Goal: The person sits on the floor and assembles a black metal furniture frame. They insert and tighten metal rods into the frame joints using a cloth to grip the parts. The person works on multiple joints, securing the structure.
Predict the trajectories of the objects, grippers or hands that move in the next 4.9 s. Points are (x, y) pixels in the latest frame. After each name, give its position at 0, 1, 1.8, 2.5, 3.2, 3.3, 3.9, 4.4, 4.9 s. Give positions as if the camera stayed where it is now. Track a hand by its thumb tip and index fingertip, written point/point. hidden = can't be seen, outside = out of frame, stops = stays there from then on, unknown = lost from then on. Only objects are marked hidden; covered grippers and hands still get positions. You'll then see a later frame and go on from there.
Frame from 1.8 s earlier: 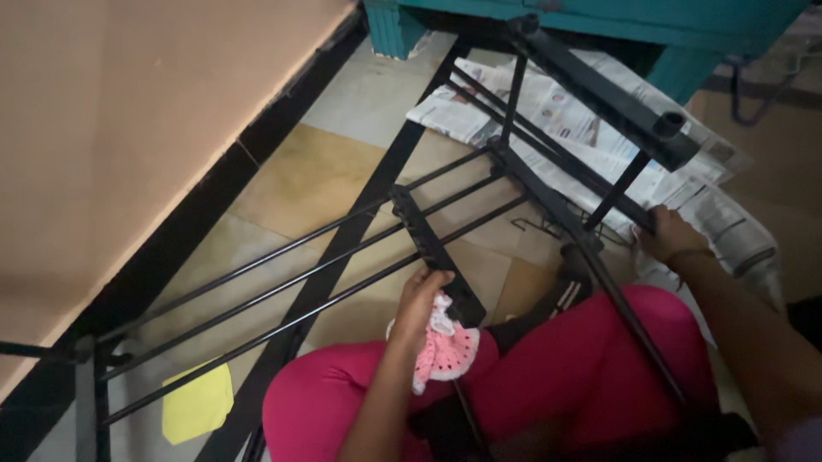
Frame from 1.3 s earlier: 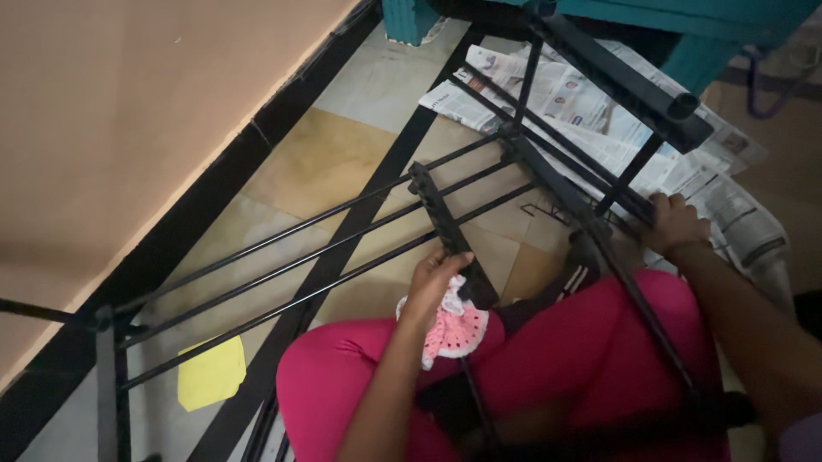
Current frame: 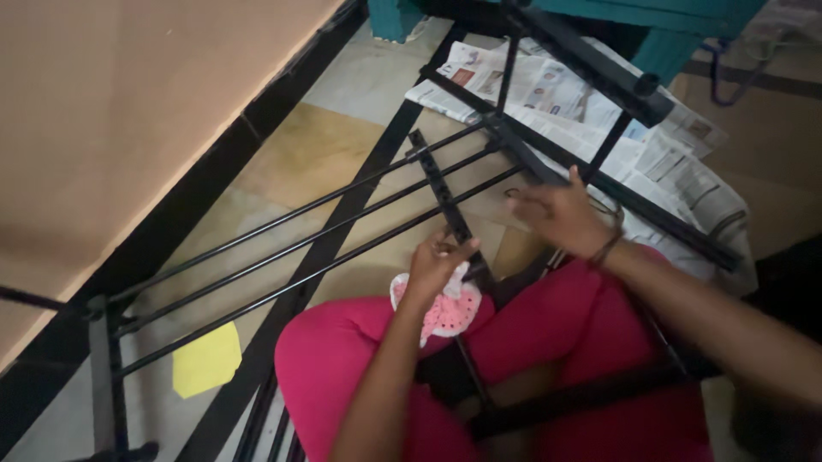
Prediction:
pink and white crocheted cloth: (446, 308) (510, 271) (474, 266) (395, 266) (312, 219) (316, 194) (619, 130) (509, 99) (331, 258)
black plastic side bar: (450, 208) (766, 112) (612, 170) stops
black side bar with attached rod: (591, 394) (591, 394) (591, 394) (571, 367) (514, 356) (512, 351) (520, 338) (503, 351) (503, 319)
short black metal rod: (649, 318) (649, 318) (649, 318) (601, 236) (517, 207) (509, 209) (508, 215) (501, 215) (554, 197)
left hand: (475, 246)/(468, 233) (496, 257)/(494, 233) (479, 237)/(478, 241) (379, 209)/(381, 214) (190, 257)/(250, 234) (168, 261)/(235, 228) (491, 166)/(481, 157) (364, 114)/(358, 111) (215, 257)/(225, 232)
right hand: (518, 209)/(518, 204) (725, 151)/(754, 118) (636, 160)/(640, 157) (594, 251)/(595, 232) (521, 216)/(512, 224) (516, 219)/(507, 227) (514, 221)/(501, 222) (509, 223)/(500, 219) (556, 202)/(547, 204)

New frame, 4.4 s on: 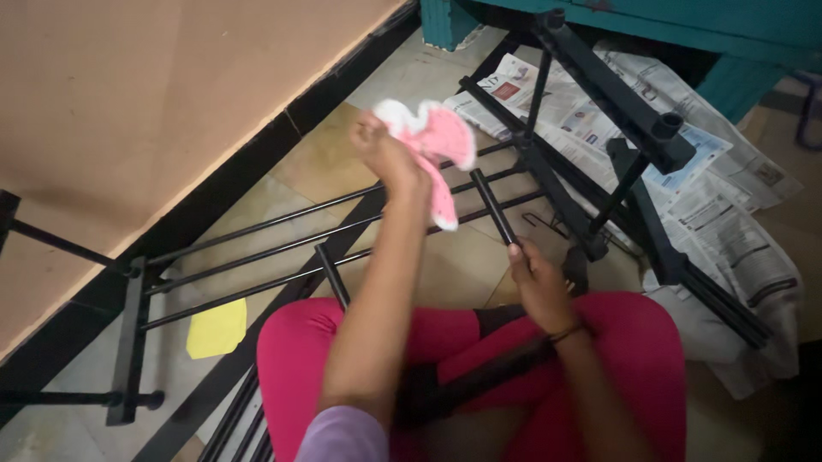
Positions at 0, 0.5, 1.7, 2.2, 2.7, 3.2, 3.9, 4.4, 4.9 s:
pink and white crocheted cloth: (434, 144) (278, 265) (335, 258) (369, 274) stops
black side bar with attached rod: (482, 379) (495, 344) (481, 357) (466, 286) (408, 252) (354, 239) (410, 233) (460, 125) (430, 227)
short black metal rod: (509, 237) (571, 226) (554, 235) (613, 209) (545, 255) (464, 243) (484, 302) (589, 206) (539, 286)
left hand: (378, 121)/(374, 118) (213, 243)/(227, 221) (315, 204)/(345, 228) (349, 215)/(381, 220) (395, 236)/(405, 239) (360, 234)/(358, 232) (377, 223)/(407, 236) (341, 226)/(390, 206) (339, 222)/(293, 216)
right hand: (512, 248)/(507, 242) (567, 233)/(561, 233) (549, 240)/(538, 234) (597, 232)/(584, 226) (527, 261)/(512, 266) (467, 277)/(504, 230) (476, 318)/(502, 317) (595, 194)/(598, 242) (540, 262)/(540, 291)

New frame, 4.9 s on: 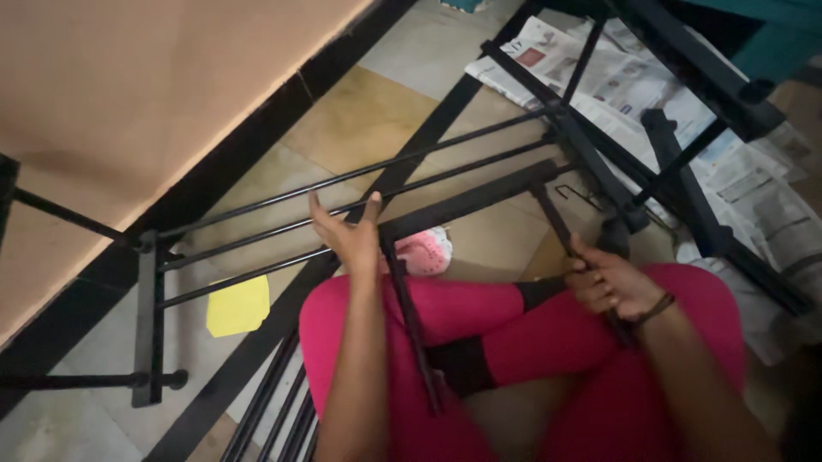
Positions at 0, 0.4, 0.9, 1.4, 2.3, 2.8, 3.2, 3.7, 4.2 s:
black side bar with attached rod: (462, 204) (454, 214) (465, 214) (463, 218) (482, 219) (496, 186) (554, 157) (563, 171) (546, 184)
short black metal rod: (579, 263) (572, 269) (569, 250) (570, 252) (595, 292) (502, 328) (476, 259) (469, 233) (457, 237)
left hand: (382, 197)/(332, 191) (491, 225)/(485, 181) (485, 206)/(486, 194) (485, 208)/(484, 205) (500, 214)/(504, 205) (520, 214)/(531, 208) (538, 251)/(537, 219) (508, 247)/(516, 222) (504, 241)/(495, 233)
right hand: (584, 238)/(585, 267) (567, 247)/(576, 281) (545, 235)/(567, 213) (543, 218)/(562, 236) (617, 178)/(585, 195) (536, 227)/(535, 245) (565, 190)/(548, 223) (560, 194)/(547, 225) (537, 203)/(535, 234)

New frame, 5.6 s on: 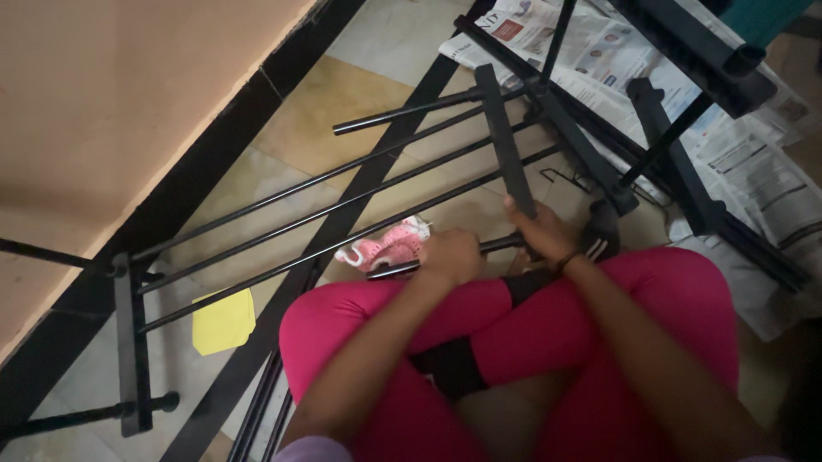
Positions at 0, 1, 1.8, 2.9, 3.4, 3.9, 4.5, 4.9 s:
black side bar with attached rod: (509, 160) (522, 177) (513, 168) (524, 181) (523, 164) (503, 142) (517, 151) (535, 172)
short black metal rod: (443, 257) (438, 231) (442, 253) (440, 236) (439, 242) (450, 257) (446, 252) (446, 222)
left hand: (482, 259)/(468, 254) (477, 236)/(477, 225) (489, 259)/(474, 252) (482, 226)/(475, 229) (493, 247)/(474, 243) (503, 264)/(474, 277) (482, 252)/(474, 249) (487, 227)/(486, 221)
right hand: (506, 199)/(510, 220) (521, 192)/(517, 225) (505, 203)/(511, 224) (522, 188)/(519, 227) (511, 194)/(518, 222) (505, 208)/(510, 205) (514, 195)/(518, 218) (527, 189)/(525, 217)

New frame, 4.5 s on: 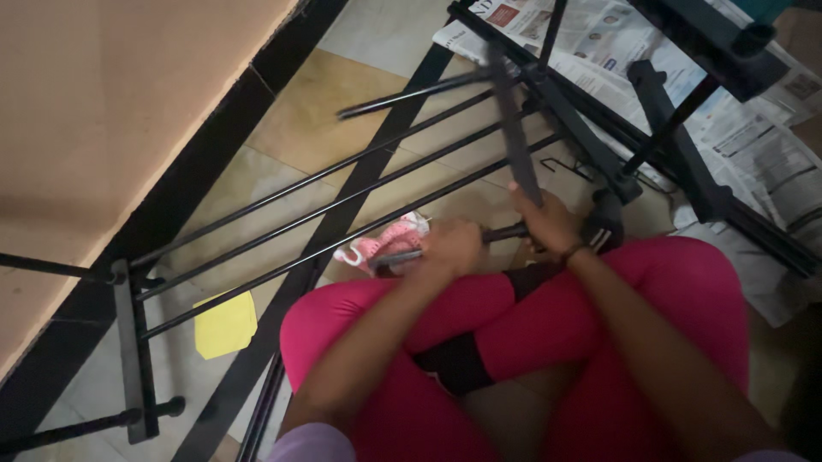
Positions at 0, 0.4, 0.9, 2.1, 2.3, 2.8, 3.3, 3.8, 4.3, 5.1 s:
black side bar with attached rod: (516, 141) (536, 163) (512, 139) (513, 138) (526, 142) (553, 130) (552, 139) (547, 150) (544, 154) (502, 193)
short black metal rod: (447, 246) (446, 217) (449, 247) (441, 243) (448, 236) (443, 224) (433, 227) (449, 244) (444, 226) (488, 255)
left hand: (483, 246)/(475, 243) (488, 221)/(487, 215) (501, 253)/(477, 253) (505, 237)/(497, 244) (502, 241)/(494, 226) (493, 220)/(481, 211) (474, 212)/(461, 212) (467, 247)/(483, 226) (467, 234)/(474, 212) (483, 217)/(480, 223)
right hand: (514, 187)/(519, 210) (528, 180)/(527, 209) (512, 194)/(517, 204) (513, 189)/(518, 207) (521, 185)/(524, 205) (541, 171)/(540, 197) (545, 167)/(540, 196) (563, 161)/(534, 197) (551, 165)/(527, 201) (517, 206)/(532, 212)

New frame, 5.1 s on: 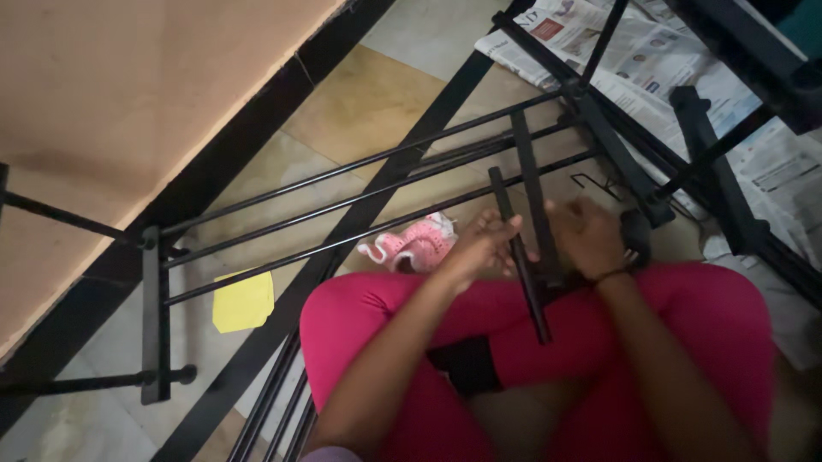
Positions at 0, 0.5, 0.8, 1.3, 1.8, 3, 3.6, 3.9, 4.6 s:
pink and white crocheted cloth: (416, 243) (416, 243) (428, 240) (441, 230) (493, 223) (512, 209) (438, 169) (440, 170) (436, 176)
black side bar with attached rod: (534, 195) (502, 194) stops
short black metal rod: (519, 254) (511, 220) (529, 209) (532, 213) (518, 231) (585, 184) (586, 172) (602, 216) (539, 222)
left hand: (519, 216)/(514, 222) (510, 205)/(505, 201) (441, 241)/(431, 217) (438, 234)/(430, 228) (445, 178)/(471, 175) (518, 216)/(516, 195) (423, 162)/(429, 164) (425, 162)/(431, 165) (427, 168)/(428, 168)
right hand: (550, 210)/(563, 217) (509, 238)/(508, 226) (529, 212)/(514, 217) (535, 209)/(515, 224) (521, 228)/(512, 247) (574, 192)/(559, 186) (586, 184)/(588, 178) (607, 225)/(606, 213) (553, 228)/(540, 219)

